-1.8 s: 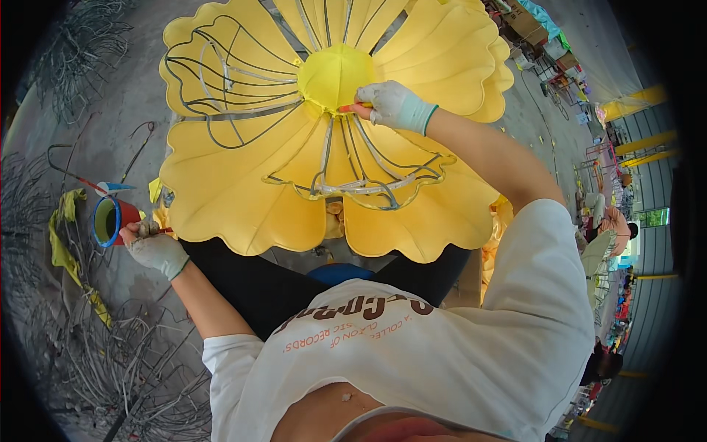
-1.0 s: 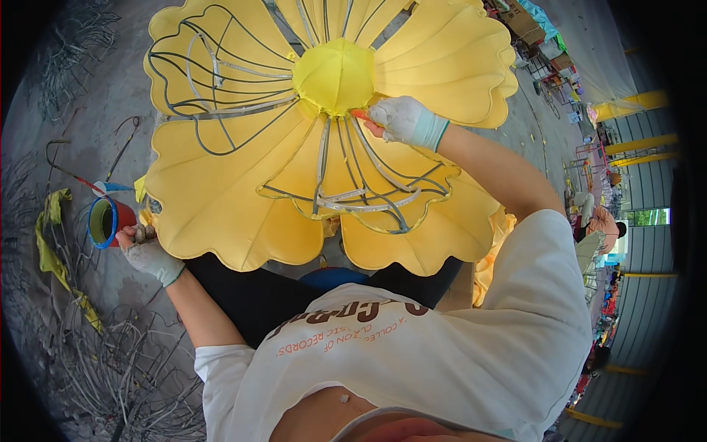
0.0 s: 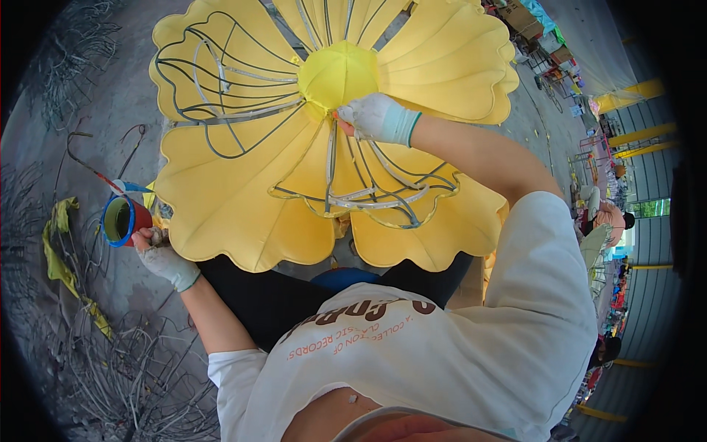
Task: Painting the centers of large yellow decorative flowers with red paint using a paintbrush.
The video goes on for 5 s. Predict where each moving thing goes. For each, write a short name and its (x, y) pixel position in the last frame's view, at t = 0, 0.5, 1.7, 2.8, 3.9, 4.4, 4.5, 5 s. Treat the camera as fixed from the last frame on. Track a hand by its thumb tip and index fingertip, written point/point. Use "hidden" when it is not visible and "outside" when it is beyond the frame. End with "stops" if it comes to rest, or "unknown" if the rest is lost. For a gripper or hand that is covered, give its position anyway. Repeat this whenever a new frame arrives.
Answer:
red paintbrush with yellow tip: (342, 120) (327, 116) (313, 147) (299, 141) (297, 144) (271, 154) (290, 160) (371, 169)
right hand: (347, 121)/(350, 117) (336, 111)/(340, 110) (322, 131)/(325, 131) (303, 117)/(311, 124) (307, 106)/(309, 117) (274, 134)/(279, 139) (284, 151)/(287, 134) (376, 154)/(377, 140)

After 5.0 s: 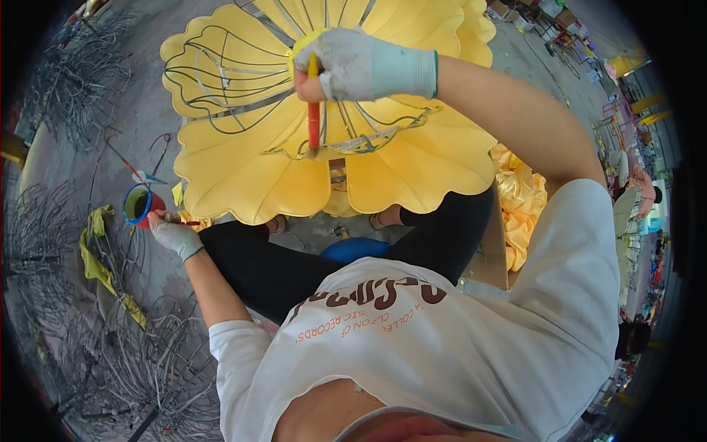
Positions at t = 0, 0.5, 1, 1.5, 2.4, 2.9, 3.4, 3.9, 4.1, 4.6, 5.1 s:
red paintbrush with yellow tip: (314, 108) (428, 100) (445, 6) (333, 119) (352, 183) (331, 206) (323, 189) (342, 192) (352, 193) (418, 142) (422, 141)
red paint cup with blue rim and hook: (144, 207) (131, 212) (150, 168) (307, 164) (342, 165) (330, 193) (331, 178) (344, 179) (351, 176) (400, 153) (397, 164)
left hand: (150, 213)/(161, 217) (135, 229)/(151, 234) (142, 204)/(162, 221) (297, 198)/(306, 214) (328, 196)/(331, 214) (313, 212)/(311, 229) (316, 196)/(311, 208) (337, 200)/(333, 206) (344, 200)/(340, 203) (394, 183)/(396, 195) (401, 196)/(404, 207)
right hand: (308, 93)/(318, 86) (446, 98)/(441, 89) (469, 19)/(464, 16) (346, 146)/(352, 108) (387, 200)/(406, 174) (421, 205)/(429, 215) (390, 228)/(395, 234) (410, 204)/(416, 213) (413, 199)/(420, 189) (417, 156)/(422, 131) (429, 144)/(426, 133)

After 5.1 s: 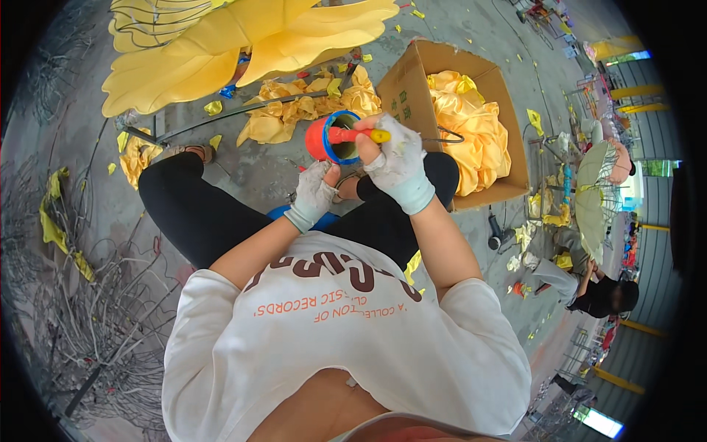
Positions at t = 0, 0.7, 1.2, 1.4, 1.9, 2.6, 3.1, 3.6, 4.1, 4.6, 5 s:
red paintbrush with yellow tip: (353, 136) (372, 127) (334, 122) (339, 122) (355, 117) (361, 112) (416, 74) outside outside outside outside
red paint cup with blue rim and hook: (334, 138) (322, 140) (318, 134) (315, 133) (313, 136) (307, 141) (259, 144) (100, 142) (89, 140) (80, 135) (80, 136)
left hand: (334, 168)/(337, 175) (326, 169)/(332, 174) (331, 165)/(332, 167) (329, 164)/(330, 165) (323, 163)/(324, 164) (316, 169)/(319, 171) (261, 175)/(267, 194) (99, 176)/(112, 195) (90, 174)/(107, 188) (79, 170)/(96, 180) (77, 169)/(93, 173)
right hand: (359, 140)/(358, 128) (391, 128)/(391, 126) (343, 108)/(349, 109) (353, 108)/(355, 109) (389, 109)/(384, 108) (382, 119)/(383, 110) (458, 85)/(442, 85) outside outside outside outside

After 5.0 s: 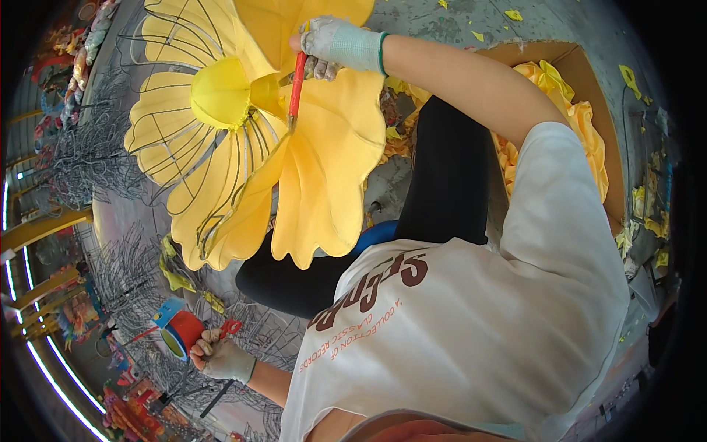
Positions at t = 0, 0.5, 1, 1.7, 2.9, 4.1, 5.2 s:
red paintbrush with yellow tip: (298, 82) (286, 83) (293, 92) (303, 92) (224, 145) (181, 182) (158, 243)
left hand: (191, 351)/(202, 355) (187, 351)/(199, 353) (190, 347)/(204, 350) (193, 345)/(205, 348) (202, 350)/(214, 352) (208, 349)/(219, 350) (211, 348)/(221, 348)
right hand: (295, 50)/(304, 65) (287, 54)/(298, 68) (281, 59)/(287, 83) (295, 66)/(306, 86) (197, 118)/(217, 115) (152, 166)/(165, 163) (145, 240)/(145, 235)

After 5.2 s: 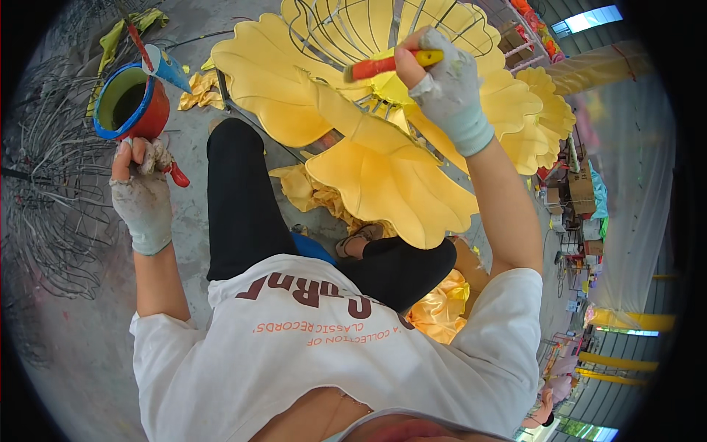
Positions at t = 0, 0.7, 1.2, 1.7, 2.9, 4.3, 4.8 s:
red paintbrush with yellow tip: (389, 65) (355, 52) (336, 55) (340, 34) (360, 75) (405, 131) (357, 164)
red paint cup with blue rim and hook: (131, 105) (122, 115) (120, 122) (125, 121) (122, 104) (107, 119) (104, 104)
left hand: (126, 144)/(135, 163) (120, 152)/(129, 170) (121, 156)/(129, 173) (126, 156)/(135, 172) (120, 144)/(129, 162) (116, 141)/(124, 146) (121, 124)/(128, 132)
right hand: (404, 54)/(405, 53) (360, 43)/(366, 41) (340, 39)/(345, 36) (340, 23)/(347, 22) (356, 46)/(363, 46) (409, 124)/(408, 128) (385, 130)/(372, 142)

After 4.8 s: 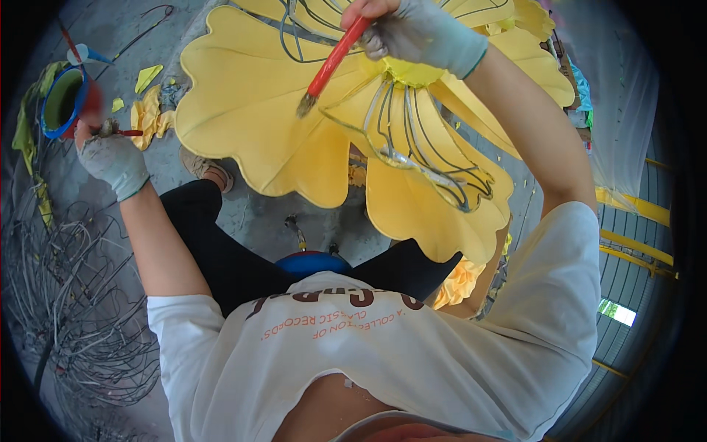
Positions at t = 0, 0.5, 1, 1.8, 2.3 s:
red paintbrush with yellow tip: (338, 55) hidden (102, 142) (199, 146) (205, 135)
red paint cup with blue rim and hook: (71, 104) (73, 113) (93, 154) (195, 146) (207, 132)
left hand: (89, 121)/(98, 126) (96, 133)/(114, 149) (107, 176)/(118, 189) (199, 155)/(203, 161) (202, 147)/(208, 146)

